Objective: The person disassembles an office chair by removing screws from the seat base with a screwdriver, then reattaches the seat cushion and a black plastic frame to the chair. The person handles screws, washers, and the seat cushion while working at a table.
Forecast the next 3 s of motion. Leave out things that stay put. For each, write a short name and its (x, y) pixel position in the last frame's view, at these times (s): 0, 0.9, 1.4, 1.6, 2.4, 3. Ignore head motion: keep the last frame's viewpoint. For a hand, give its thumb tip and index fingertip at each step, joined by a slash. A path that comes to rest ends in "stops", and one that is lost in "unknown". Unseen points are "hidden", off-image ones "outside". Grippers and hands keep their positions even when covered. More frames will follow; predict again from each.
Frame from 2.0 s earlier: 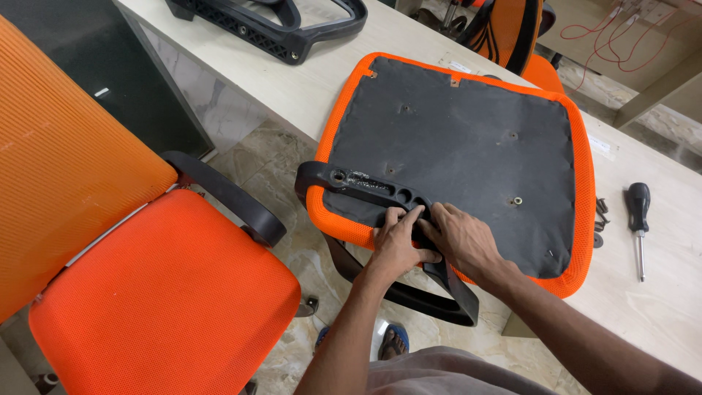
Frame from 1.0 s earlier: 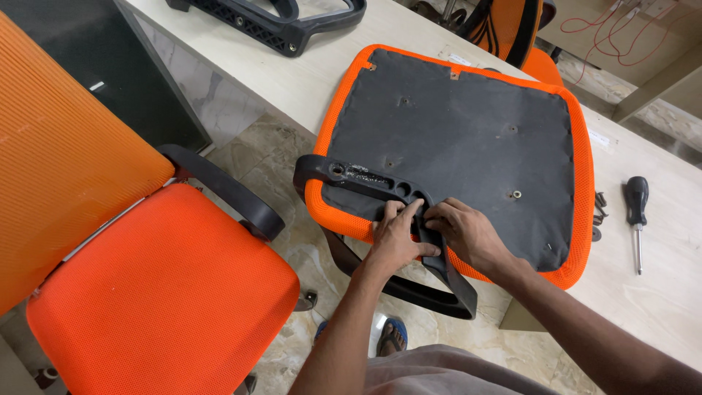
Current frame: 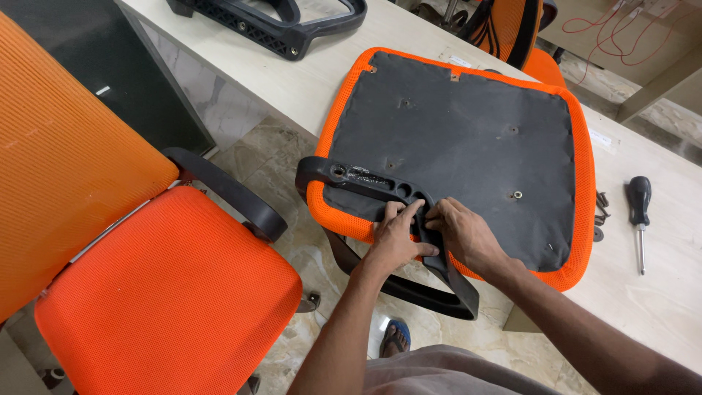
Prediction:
black plastic armrest: (406, 191) (403, 190) (402, 190) (404, 191) (419, 199) (398, 192)
left hand: (436, 257)/(418, 200) (434, 257)/(418, 201) (435, 255)/(418, 202) (436, 255)/(419, 201) (478, 220)/(468, 214) (594, 234)/(578, 211)
right hand: (433, 223)/(435, 218) (425, 221)/(437, 220) (431, 227)/(431, 218) (430, 223)/(436, 219) (578, 221)/(574, 233) (623, 237)/(641, 236)

